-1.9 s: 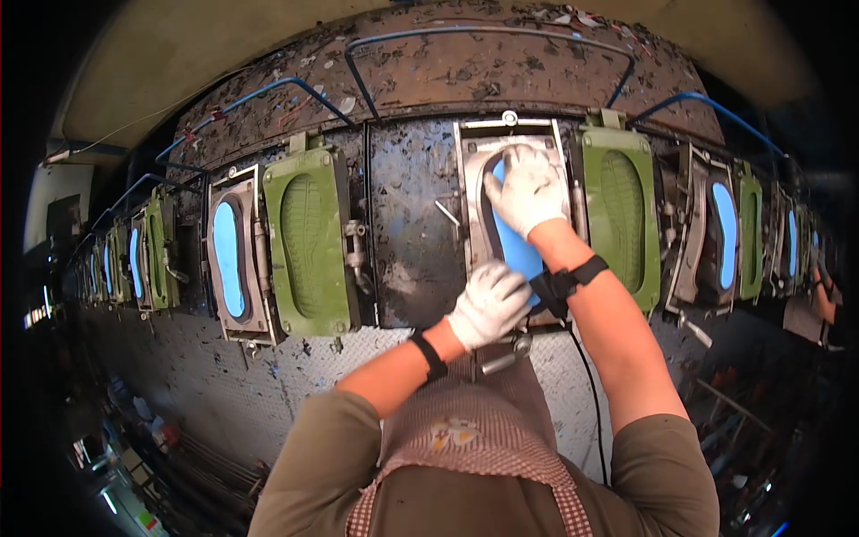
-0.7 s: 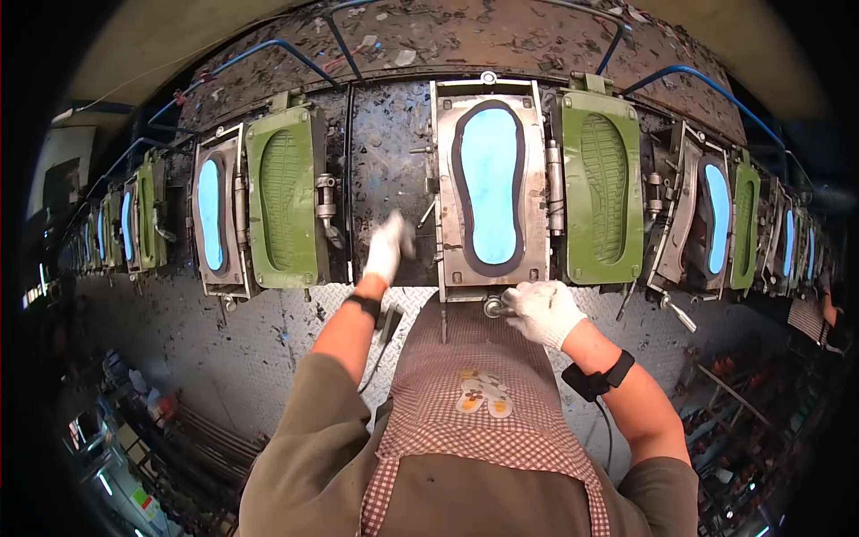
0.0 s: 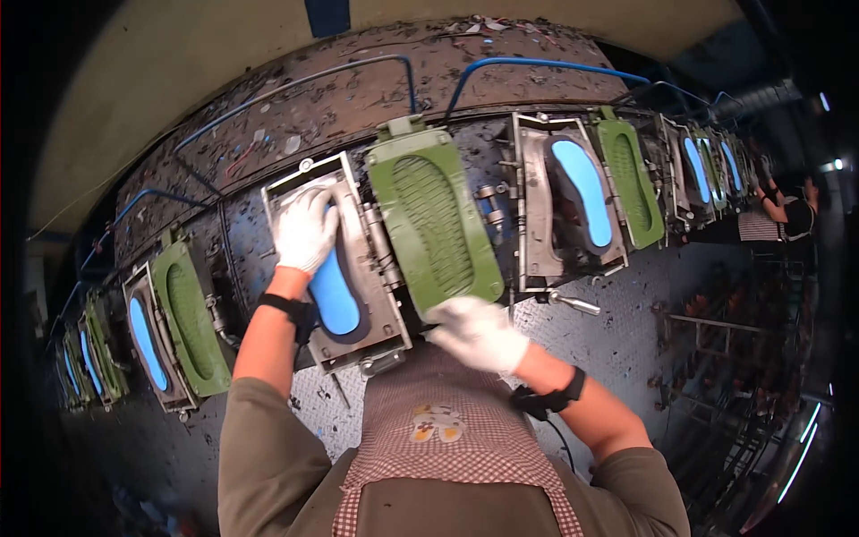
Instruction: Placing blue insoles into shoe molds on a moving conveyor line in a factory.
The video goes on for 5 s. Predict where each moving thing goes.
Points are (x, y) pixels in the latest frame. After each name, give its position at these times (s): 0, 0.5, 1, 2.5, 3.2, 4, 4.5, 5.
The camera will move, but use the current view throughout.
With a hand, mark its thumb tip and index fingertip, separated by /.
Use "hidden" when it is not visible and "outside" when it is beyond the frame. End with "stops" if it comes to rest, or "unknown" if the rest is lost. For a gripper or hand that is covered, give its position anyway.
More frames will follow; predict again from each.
blue insole with dark edge: (584, 192) (581, 189) (585, 196) (584, 199) (587, 200) (576, 209) (570, 205) (591, 195)
hinged metal mold frame: (540, 204) (537, 214) (544, 212) (590, 203) stops
metal clamp lever: (577, 303) (577, 303) (577, 303) (577, 303) (613, 293) (634, 288) stops
left hand: (335, 209)/(330, 193) (576, 325)/(598, 293) (560, 273)/(523, 260) (606, 254)/(606, 238) (534, 182)/(524, 173) (584, 165)/(570, 149) (575, 164)/(559, 143) (603, 254)/(599, 237)
right hand: (442, 332)/(442, 317) (558, 172)/(557, 170) (556, 166)/(554, 161) (565, 159)/(559, 142) (615, 309)/(614, 306) (656, 259)/(644, 260) (662, 251)/(651, 252) (647, 251)/(636, 253)

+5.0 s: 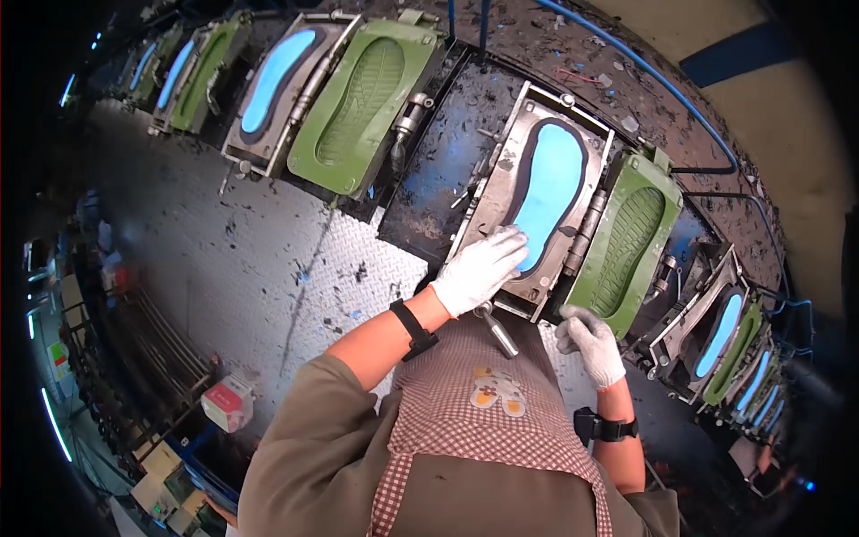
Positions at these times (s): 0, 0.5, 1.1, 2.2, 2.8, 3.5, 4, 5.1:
hinged metal mold frame: (691, 317) (702, 317) (709, 323) (715, 343) stops
metal clamp lever: hidden hidden (683, 430) (683, 430) (683, 430) (678, 413) (687, 415) (689, 422)
left hand: (515, 273)/(524, 250) (440, 178)/(452, 177) (653, 366)/(665, 329) (699, 369)/(704, 361) (682, 382)/(692, 374) (684, 383)/(703, 369) (646, 276)/(645, 280) (723, 397)/(726, 379)
right hand: (571, 325)/(562, 317) (654, 356)/(653, 349) (709, 308)/(712, 302) (702, 365)/(706, 356) (718, 304)/(729, 294) (654, 420)/(652, 417) (667, 415)/(669, 410) (756, 365)/(756, 361)

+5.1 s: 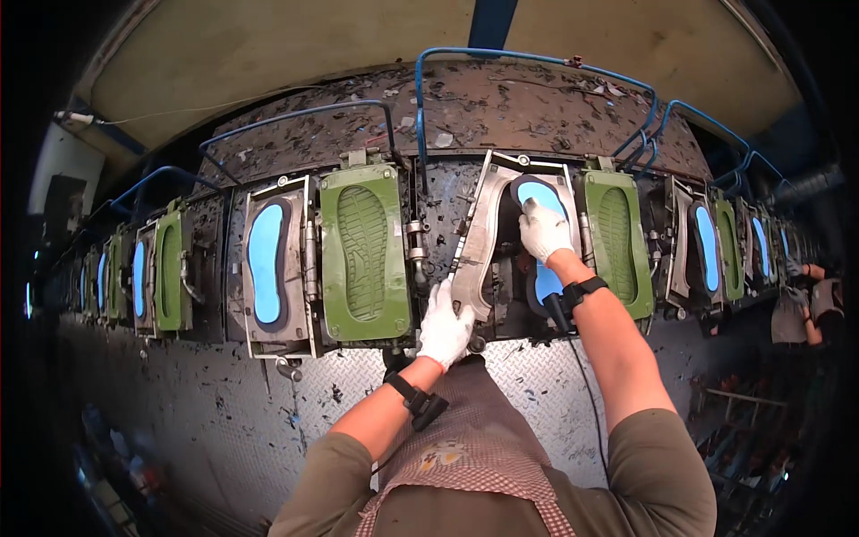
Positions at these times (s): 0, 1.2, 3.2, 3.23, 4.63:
hinged metal mold frame: (485, 242) (553, 248) stops
left hand: (467, 307)/(448, 281) (554, 313)/(553, 289) (593, 293)/(590, 275) (618, 307)/(618, 287) (702, 288)/(703, 275)
right hand: (525, 217)/(528, 213) (567, 303)/(563, 295) (696, 266)/(701, 256) (693, 259)/(697, 249) (707, 284)/(705, 276)

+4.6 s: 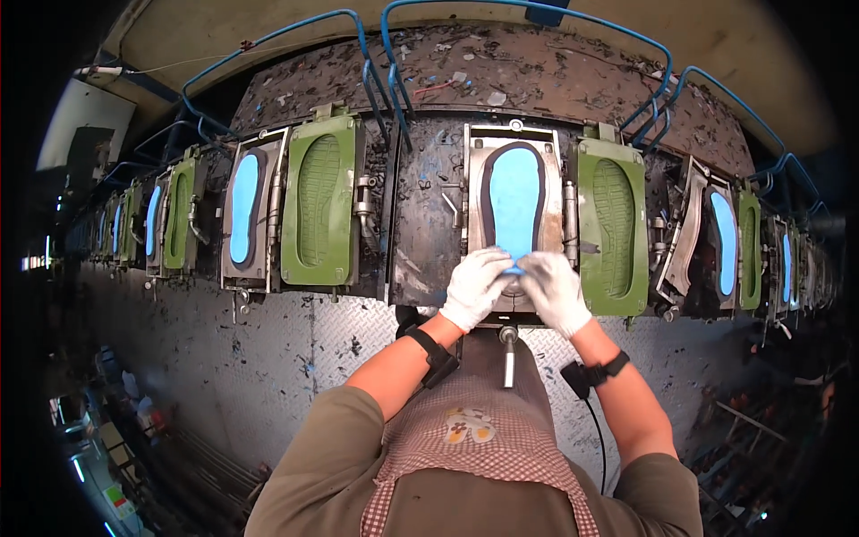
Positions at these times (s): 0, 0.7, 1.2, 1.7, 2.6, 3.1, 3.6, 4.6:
hinged metal mold frame: (686, 234) (686, 234) (686, 234) (686, 234) (686, 234) (684, 229) (714, 245) (728, 245)
metal clamp lever: (509, 362) (509, 362) (506, 379) (520, 356) (539, 343) stops
left hand: (509, 281)/(509, 261) (511, 301)/(517, 277) (512, 308)/(543, 284) (437, 203)/(452, 209) (498, 301)/(494, 275) (663, 277)/(642, 253) (701, 300)/(672, 268) (709, 299)/(715, 282)
right hand: (524, 277)/(526, 264) (497, 170)/(512, 158) (508, 356)/(502, 366) (516, 367)/(523, 365) (694, 255)/(699, 248) (702, 217)/(700, 212) (709, 227)/(712, 209) (704, 222)/(710, 203)

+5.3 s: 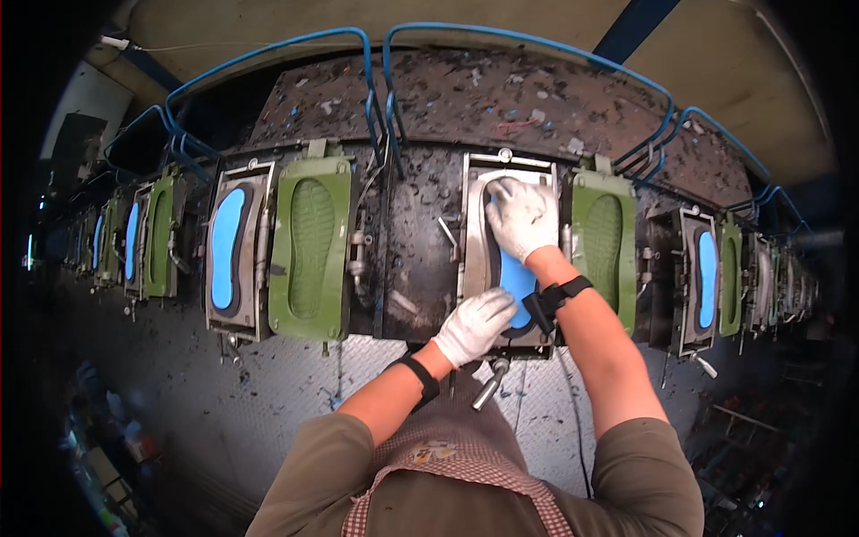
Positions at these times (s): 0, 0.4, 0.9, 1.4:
metal clamp lever: (489, 388) (489, 388) (517, 376) (531, 378)
left hand: (506, 325)/(514, 306) (506, 328)/(533, 311) (511, 336)/(546, 308) (424, 270)/(425, 267)
right hand: (492, 210)/(495, 193) (552, 231)/(552, 217) (508, 404)/(524, 402) (563, 275)/(560, 266)

